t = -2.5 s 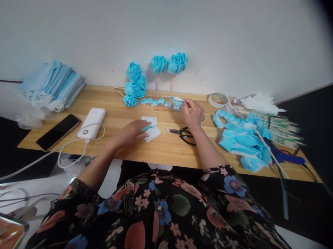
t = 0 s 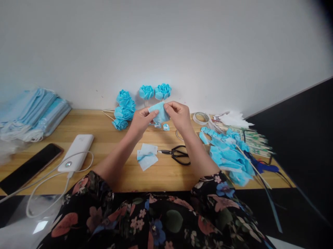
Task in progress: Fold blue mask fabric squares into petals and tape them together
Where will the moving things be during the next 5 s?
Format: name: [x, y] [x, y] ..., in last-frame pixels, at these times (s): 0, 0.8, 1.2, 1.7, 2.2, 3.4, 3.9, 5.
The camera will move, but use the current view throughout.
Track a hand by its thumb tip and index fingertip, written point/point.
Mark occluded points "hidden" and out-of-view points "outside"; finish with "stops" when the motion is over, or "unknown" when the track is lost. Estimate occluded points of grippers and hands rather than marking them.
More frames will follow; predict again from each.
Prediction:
blue mask fabric square: [159, 112] [161, 112] [159, 113] [163, 109] [164, 107] [157, 106] [159, 106] [163, 103]
left hand: [161, 109]/[157, 114] [158, 104]/[153, 111] [159, 105]/[154, 112] [152, 96]/[154, 110] [157, 103]/[154, 110] [160, 108]/[160, 105] [163, 107]/[163, 99] [158, 103]/[147, 89]
right hand: [164, 105]/[164, 112] [174, 95]/[163, 109] [163, 106]/[162, 109] [168, 104]/[167, 107] [170, 103]/[169, 105] [165, 111]/[165, 109] [168, 108]/[167, 110] [166, 107]/[165, 104]

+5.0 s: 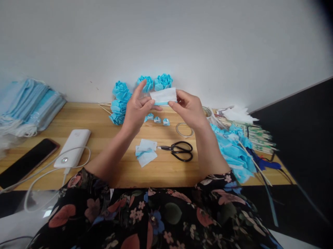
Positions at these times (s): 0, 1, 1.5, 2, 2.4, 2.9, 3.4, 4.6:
blue mask fabric square: [163, 97] [158, 126] [153, 124] [155, 124] [157, 121] [157, 125] [160, 132] [153, 121]
left hand: [157, 96]/[146, 80] [158, 126]/[150, 132] [152, 126]/[147, 133] [153, 125]/[147, 133] [155, 125]/[151, 133] [153, 127]/[150, 133] [157, 132]/[152, 138] [153, 123]/[147, 130]
right hand: [166, 101]/[165, 97] [155, 122]/[152, 116] [159, 119]/[155, 117] [154, 131]/[151, 118] [156, 129]/[154, 115] [160, 122]/[156, 116] [159, 123]/[156, 116] [154, 130]/[152, 128]

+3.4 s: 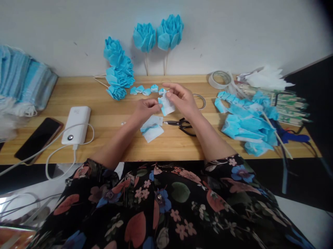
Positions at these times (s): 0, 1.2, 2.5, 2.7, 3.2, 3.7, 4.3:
blue mask fabric square: [166, 104] [157, 91] [155, 89] [155, 89] [153, 89] [156, 91] [157, 90]
left hand: [163, 105]/[157, 112] [157, 94]/[151, 103] [155, 92]/[153, 100] [156, 93]/[154, 99] [154, 90]/[151, 98] [157, 93]/[153, 101] [158, 95]/[154, 104]
right hand: [164, 92]/[161, 86] [159, 102]/[157, 101] [160, 102]/[159, 97] [160, 101]/[161, 99] [164, 97]/[163, 86] [160, 102]/[158, 99] [162, 98]/[163, 98]

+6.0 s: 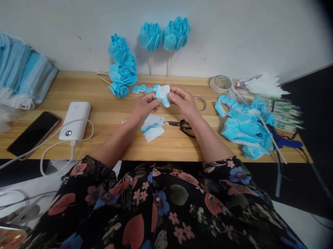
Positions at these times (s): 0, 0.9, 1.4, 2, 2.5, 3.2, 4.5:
blue mask fabric square: [163, 95] [166, 100] [167, 105] [166, 105] [163, 104] [163, 103] [163, 100]
left hand: [163, 99]/[158, 103] [165, 101]/[160, 106] [165, 106]/[162, 108] [165, 105]/[161, 108] [162, 100]/[159, 104] [163, 97]/[160, 103] [158, 97]/[157, 102]
right hand: [168, 93]/[164, 92] [164, 99]/[163, 91] [166, 97]/[166, 99] [166, 96]/[167, 97] [166, 100]/[165, 101] [167, 99]/[164, 100] [161, 99]/[165, 104]

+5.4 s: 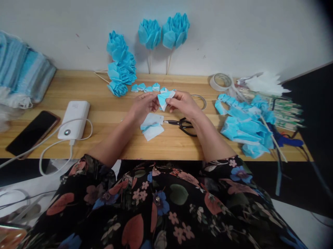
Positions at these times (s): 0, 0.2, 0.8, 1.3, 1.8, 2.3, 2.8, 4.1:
blue mask fabric square: [165, 99] [166, 99] [165, 100] [164, 101] [156, 93] [158, 91] [158, 92] [161, 94]
left hand: [159, 91]/[157, 99] [159, 88]/[158, 97] [160, 90]/[157, 100] [167, 101]/[160, 103] [158, 90]/[152, 96] [159, 91]/[154, 97] [160, 91]/[155, 97] [162, 94]/[158, 101]
right hand: [163, 100]/[166, 102] [163, 100]/[167, 102] [163, 102]/[166, 104] [164, 104]/[168, 106] [162, 100]/[160, 87] [160, 101]/[160, 100] [160, 99]/[163, 99] [160, 99]/[169, 104]

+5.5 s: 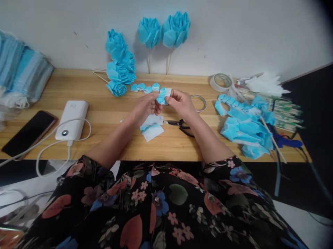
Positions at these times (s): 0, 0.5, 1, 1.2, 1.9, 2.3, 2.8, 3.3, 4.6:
left hand: [161, 91]/[160, 102] [163, 100]/[159, 103] [163, 103]/[160, 105] [163, 103]/[160, 106] [162, 99]/[158, 102] [162, 97]/[158, 101] [160, 97]/[156, 100] [161, 96]/[157, 100] [161, 99]/[158, 102]
right hand: [162, 98]/[171, 102] [161, 100]/[168, 104] [161, 99]/[164, 99] [163, 98]/[165, 98] [166, 97]/[159, 98] [166, 97]/[158, 97] [168, 94]/[160, 87] [161, 100]/[158, 91] [163, 99]/[160, 95]

